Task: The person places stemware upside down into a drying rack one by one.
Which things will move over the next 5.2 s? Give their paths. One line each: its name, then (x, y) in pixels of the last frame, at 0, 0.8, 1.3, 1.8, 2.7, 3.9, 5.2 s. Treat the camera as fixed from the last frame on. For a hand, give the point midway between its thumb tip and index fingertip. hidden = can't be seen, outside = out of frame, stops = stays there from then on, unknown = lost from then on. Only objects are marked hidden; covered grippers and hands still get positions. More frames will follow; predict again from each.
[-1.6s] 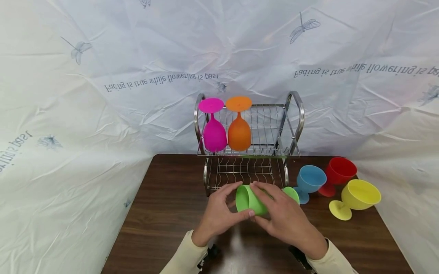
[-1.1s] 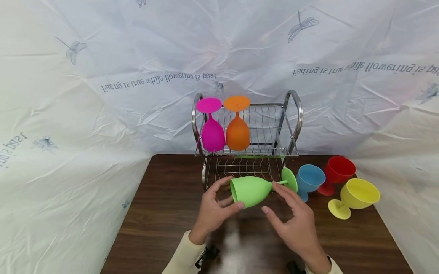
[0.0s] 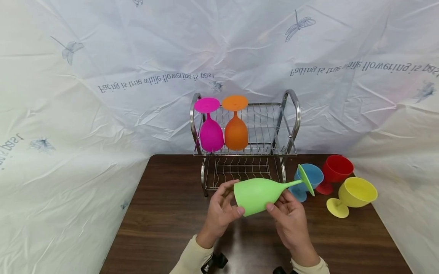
green plastic goblet: (265, 193) (270, 176) (275, 150) (273, 130) (266, 125) stops
left hand: (243, 195) (229, 189) (209, 184) (202, 181) (204, 173) stops
right hand: (271, 195) (277, 178) (282, 150) (278, 126) (269, 121) (274, 124) (324, 178)

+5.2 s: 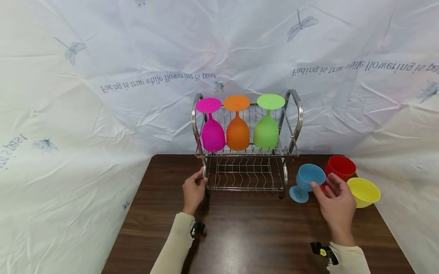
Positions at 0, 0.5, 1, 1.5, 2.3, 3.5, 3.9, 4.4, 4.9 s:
blue plastic goblet: (307, 183) (309, 183) (308, 181) (309, 181) (305, 178) (267, 190) (257, 195) (255, 195) (257, 185)
left hand: (205, 173) (206, 174) (206, 174) (205, 174) (205, 174) (243, 190) (250, 192) (248, 192) (239, 187)
right hand: (326, 178) (323, 180) (318, 179) (318, 178) (313, 177) (262, 193) (251, 199) (250, 200) (264, 191)

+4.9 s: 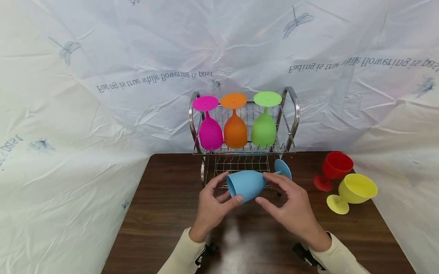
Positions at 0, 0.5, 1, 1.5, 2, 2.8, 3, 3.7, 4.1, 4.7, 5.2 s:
blue plastic goblet: (253, 183) (257, 183) (259, 186) (256, 184) (247, 182) (237, 174) (234, 173) (228, 171) (225, 171) stops
left hand: (237, 185) (237, 185) (239, 186) (232, 185) (207, 176) (200, 173) (201, 171) stops
right hand: (262, 189) (271, 187) (266, 186) (263, 185) (254, 182) (241, 174) (238, 173) (229, 170) (226, 172) (225, 172) (236, 169)

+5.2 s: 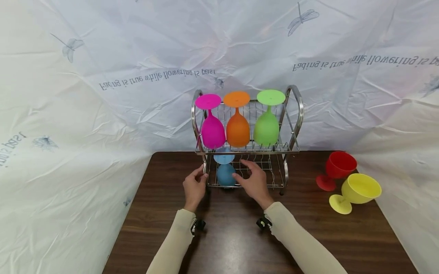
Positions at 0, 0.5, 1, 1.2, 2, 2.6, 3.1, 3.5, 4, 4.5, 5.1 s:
yellow plastic goblet: (355, 193) (355, 193) (355, 193) (355, 193) (355, 193) (355, 192) (356, 190) (345, 187) (306, 183) (275, 192) (260, 198)
left hand: (206, 170) (206, 170) (205, 170) (206, 170) (206, 170) (206, 170) (206, 170) (206, 172) (217, 179) (241, 190) (252, 196)
right hand: (238, 168) (274, 169) (336, 177) (361, 184) (372, 193) (365, 194) (367, 191) (354, 188) (313, 187) (275, 196) (258, 205)

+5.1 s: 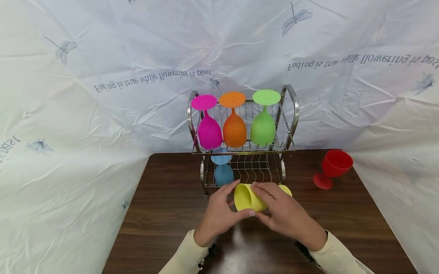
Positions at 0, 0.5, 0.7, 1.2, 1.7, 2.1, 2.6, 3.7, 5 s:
yellow plastic goblet: (257, 198) (257, 198) (257, 195) (257, 186) (262, 191) (262, 191) (262, 186) (252, 173) (246, 171)
left hand: (249, 196) (248, 195) (246, 193) (239, 189) (242, 194) (242, 194) (235, 190) (202, 173) (203, 170)
right hand: (255, 204) (255, 205) (258, 203) (271, 192) (269, 194) (268, 193) (268, 189) (257, 174) (248, 172)

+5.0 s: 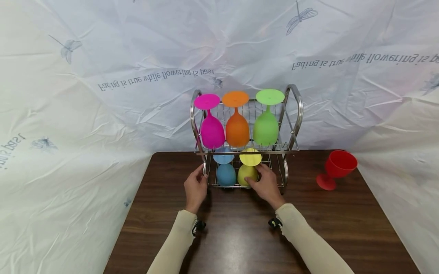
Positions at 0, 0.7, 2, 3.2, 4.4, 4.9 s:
red plastic goblet: (337, 168) (337, 168) (337, 168) (336, 168) (307, 176) (288, 185)
left hand: (206, 170) (205, 170) (205, 170) (205, 171) (207, 181) (222, 187)
right hand: (250, 172) (257, 172) (352, 169) (348, 164) (317, 176) (295, 186)

